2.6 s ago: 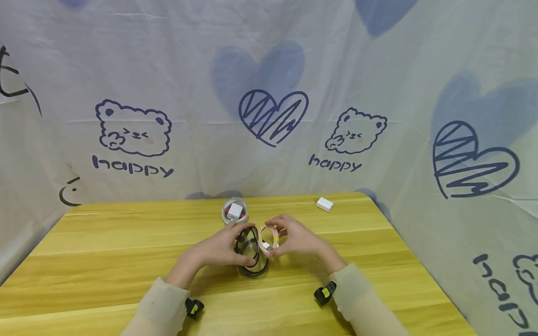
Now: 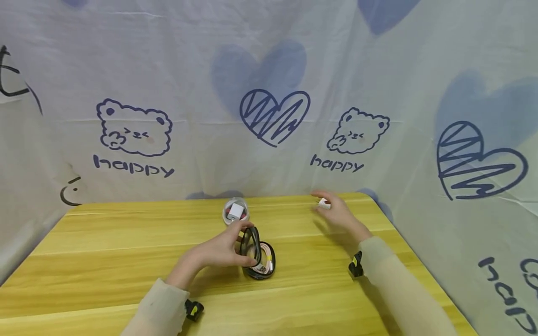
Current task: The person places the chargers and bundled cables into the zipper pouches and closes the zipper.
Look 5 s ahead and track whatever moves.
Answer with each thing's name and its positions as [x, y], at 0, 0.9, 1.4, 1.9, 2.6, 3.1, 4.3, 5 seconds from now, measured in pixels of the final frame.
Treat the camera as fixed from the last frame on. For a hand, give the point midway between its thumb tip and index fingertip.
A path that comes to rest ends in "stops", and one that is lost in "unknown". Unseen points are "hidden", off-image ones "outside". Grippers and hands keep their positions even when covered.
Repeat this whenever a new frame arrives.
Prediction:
white charger block: [324, 203] [323, 206] [319, 210] [311, 212] [280, 225] [263, 250] [262, 255] [261, 256]
left hand: [254, 237] [254, 238] [254, 239] [254, 238] [252, 238] [252, 238] [255, 239] [262, 247]
right hand: [309, 199] [318, 204] [316, 208] [309, 209] [280, 223] [262, 246] [266, 243] [267, 240]

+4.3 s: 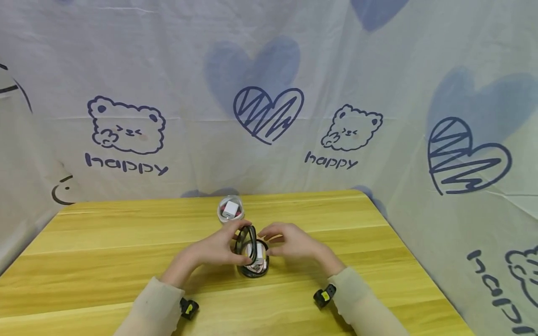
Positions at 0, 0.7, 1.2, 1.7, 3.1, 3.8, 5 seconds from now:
left hand: [250, 236] [257, 244] [258, 248] [253, 248] [250, 251] stops

